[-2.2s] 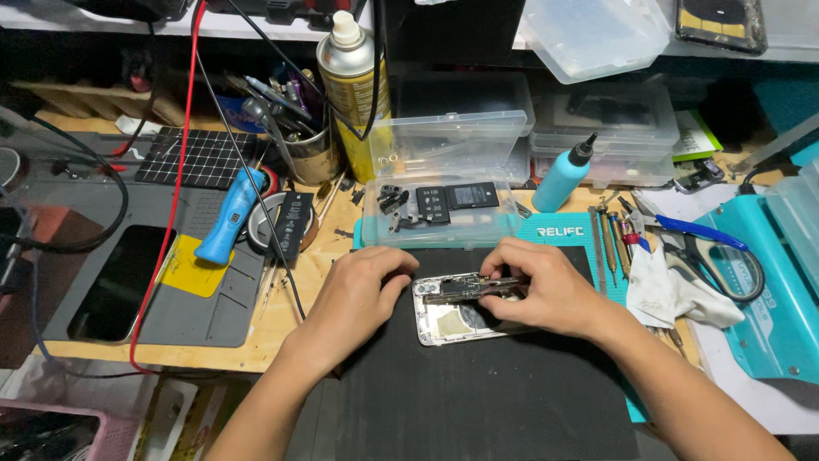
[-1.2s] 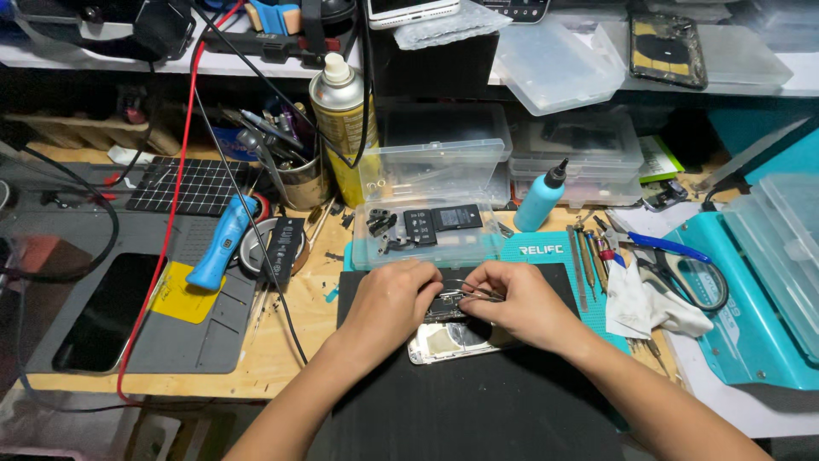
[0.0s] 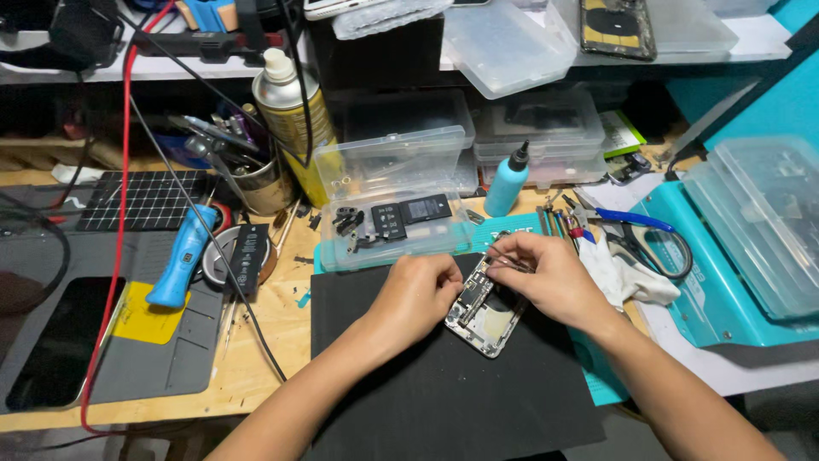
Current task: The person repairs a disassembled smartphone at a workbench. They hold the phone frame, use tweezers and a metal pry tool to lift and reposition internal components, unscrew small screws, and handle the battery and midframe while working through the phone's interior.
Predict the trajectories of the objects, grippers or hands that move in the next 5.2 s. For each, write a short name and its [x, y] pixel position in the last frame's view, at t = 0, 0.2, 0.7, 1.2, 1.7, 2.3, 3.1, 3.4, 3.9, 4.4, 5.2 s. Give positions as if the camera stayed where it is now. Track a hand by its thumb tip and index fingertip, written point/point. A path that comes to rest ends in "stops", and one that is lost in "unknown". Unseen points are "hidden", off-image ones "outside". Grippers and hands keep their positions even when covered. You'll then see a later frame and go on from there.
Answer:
open smartphone frame: [493, 301] [493, 298] [492, 300] [496, 297] [497, 296] [497, 296] [497, 296] [497, 296] [495, 293] [490, 289] [491, 284]
metal tweezers: [512, 261] [513, 262] [503, 269] [487, 289] [490, 285] [507, 276] [502, 280] [503, 280] [541, 249] [536, 238] [507, 324]
left hand: [459, 283]/[456, 280] [455, 286]/[458, 277] [454, 288]/[458, 281] [455, 289]/[456, 283] [473, 299]/[461, 284] [479, 309]/[472, 280] [474, 306]/[477, 277] [475, 307]/[478, 277] [472, 305]/[475, 277] [468, 301]/[466, 272] [475, 303]/[484, 263]
right hand: [491, 273]/[490, 260] [492, 277]/[490, 266] [480, 291]/[479, 270] [468, 295]/[468, 259] [477, 295]/[478, 258] [489, 292]/[488, 257] [482, 294]/[482, 271] [482, 295]/[482, 270] [525, 257]/[532, 235] [518, 244]/[521, 224] [518, 332]/[510, 317]

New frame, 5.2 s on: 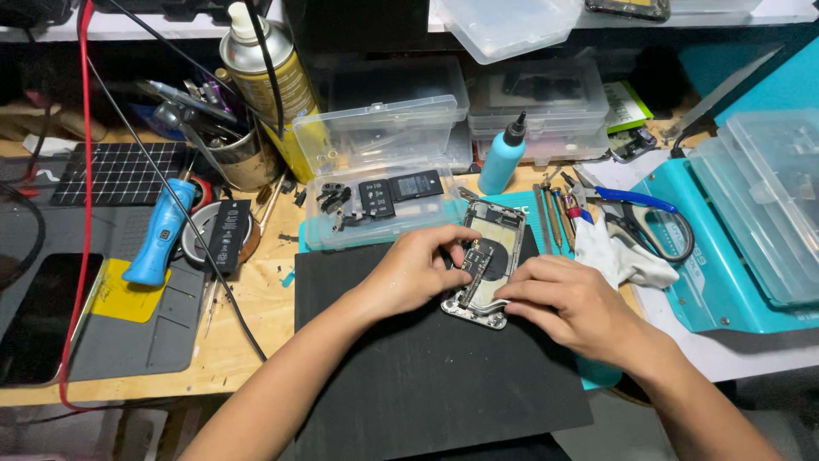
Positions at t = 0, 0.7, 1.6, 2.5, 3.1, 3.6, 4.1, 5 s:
phone logic board: [473, 268] [477, 267] [478, 268] [478, 267] [471, 243] [434, 240] [463, 249] [419, 263]
metal tweezers: [499, 305] [488, 303] [486, 301] [487, 304] [544, 222] [489, 243] [505, 256] [460, 262]
left hand: [468, 283]/[479, 242] [470, 280]/[479, 239] [471, 279]/[478, 240] [472, 278]/[478, 239] [468, 237]/[466, 219] [404, 244]/[399, 225] [410, 259]/[406, 216] [416, 277]/[417, 245]
right hand: [510, 313]/[502, 297] [505, 307]/[496, 294] [504, 306]/[493, 295] [516, 309]/[498, 297] [511, 231]/[507, 210] [460, 250]/[457, 237] [471, 258]/[479, 235] [434, 282]/[432, 255]

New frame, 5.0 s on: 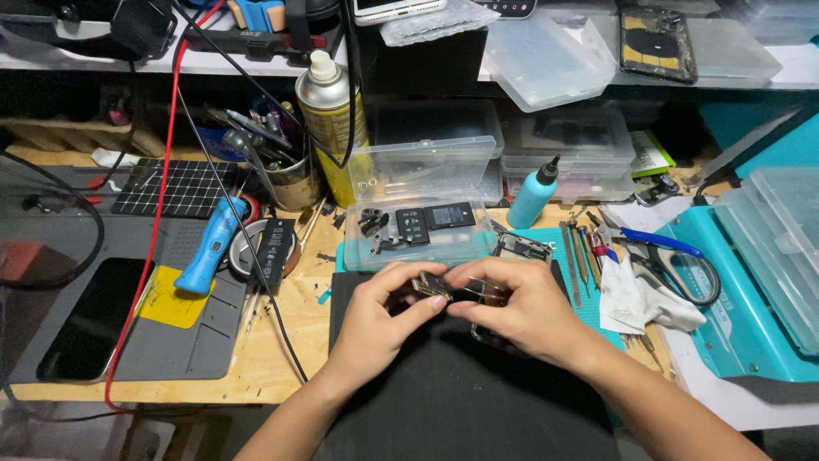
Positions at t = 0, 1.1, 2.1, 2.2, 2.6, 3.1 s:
open smartphone frame: [513, 287] [513, 287] [475, 304] [472, 297] [455, 269] [452, 276]
phone logic board: [450, 289] [440, 207] stops
metal tweezers: [484, 292] [475, 211] [523, 274] [524, 271] [529, 258] [505, 262]
left hand: [441, 303]/[443, 272] outside/[569, 412] [426, 339]/[473, 265] [421, 326]/[467, 252] [450, 294]/[454, 267] [446, 296]/[456, 284]
right hand: [458, 310]/[456, 284] [465, 215]/[466, 205] [510, 285]/[503, 269] [507, 280]/[502, 273] [499, 267]/[494, 265] [479, 278]/[489, 248]

